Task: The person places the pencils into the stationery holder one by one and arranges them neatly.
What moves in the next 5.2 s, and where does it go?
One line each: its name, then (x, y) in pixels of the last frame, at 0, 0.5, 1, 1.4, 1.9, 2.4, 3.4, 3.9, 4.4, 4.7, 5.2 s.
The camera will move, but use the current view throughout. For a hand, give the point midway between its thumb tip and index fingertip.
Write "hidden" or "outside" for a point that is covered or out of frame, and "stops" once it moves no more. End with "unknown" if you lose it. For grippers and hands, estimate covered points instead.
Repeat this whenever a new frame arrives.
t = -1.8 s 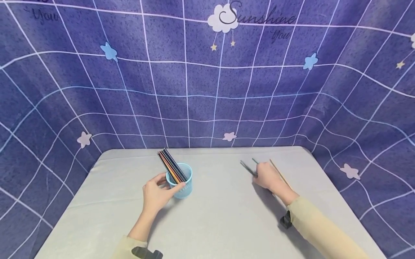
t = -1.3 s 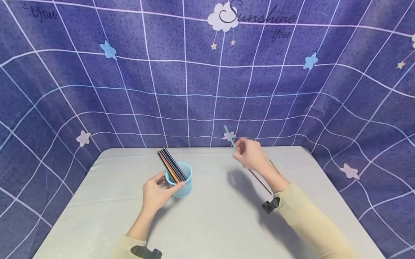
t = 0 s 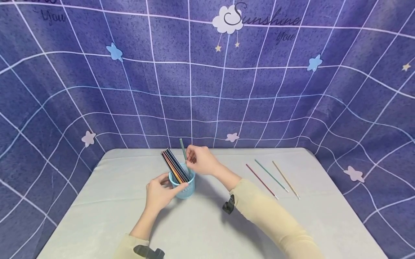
green pencil: (185, 158) (182, 165) (179, 165) (179, 165) (179, 165) (179, 165) (179, 165) (179, 165) (179, 165) hidden hidden
red pencil: (262, 181) (262, 181) (262, 181) (262, 181) (262, 181) (262, 180) (221, 147) (198, 143) (186, 162) (183, 167) (179, 169)
right hand: (184, 160) (181, 163) (200, 151) (230, 147) (250, 164) (251, 174) (214, 142) (194, 138) (182, 157) (179, 165) (173, 168)

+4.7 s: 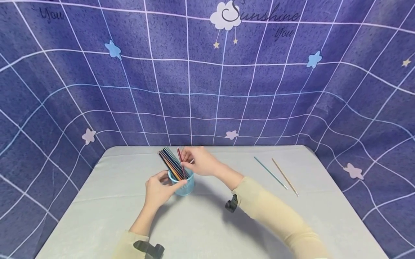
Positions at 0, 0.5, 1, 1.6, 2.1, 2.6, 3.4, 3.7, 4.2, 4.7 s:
red pencil: (182, 165) (178, 166) (174, 166) stops
teal green pencil: (271, 173) (271, 173) (271, 173) (271, 173) (271, 173) (270, 173) (263, 163) (245, 153) (210, 138) (186, 154)
right hand: (178, 162) (172, 165) (168, 164) (204, 146) (243, 148) (258, 165) (253, 157) (237, 147) (206, 134) (184, 149)

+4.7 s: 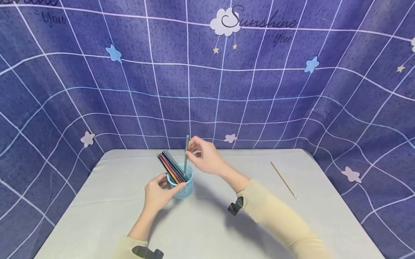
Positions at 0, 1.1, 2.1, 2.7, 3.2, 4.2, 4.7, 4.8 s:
teal green pencil: (186, 157) (179, 168) (176, 167) (176, 167) hidden hidden hidden hidden
right hand: (183, 152) (172, 166) (199, 148) (233, 145) (258, 147) (274, 170) (276, 174) (276, 174)

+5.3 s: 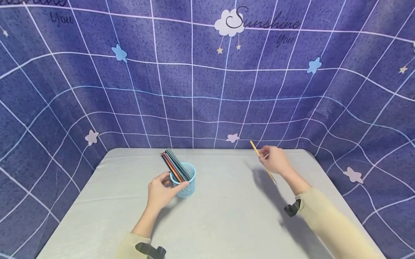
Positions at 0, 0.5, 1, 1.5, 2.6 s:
yellow pencil: (264, 163) (229, 145) (203, 147) (190, 159) (181, 165)
right hand: (256, 156) (225, 144) (200, 145) (187, 154) (178, 164)

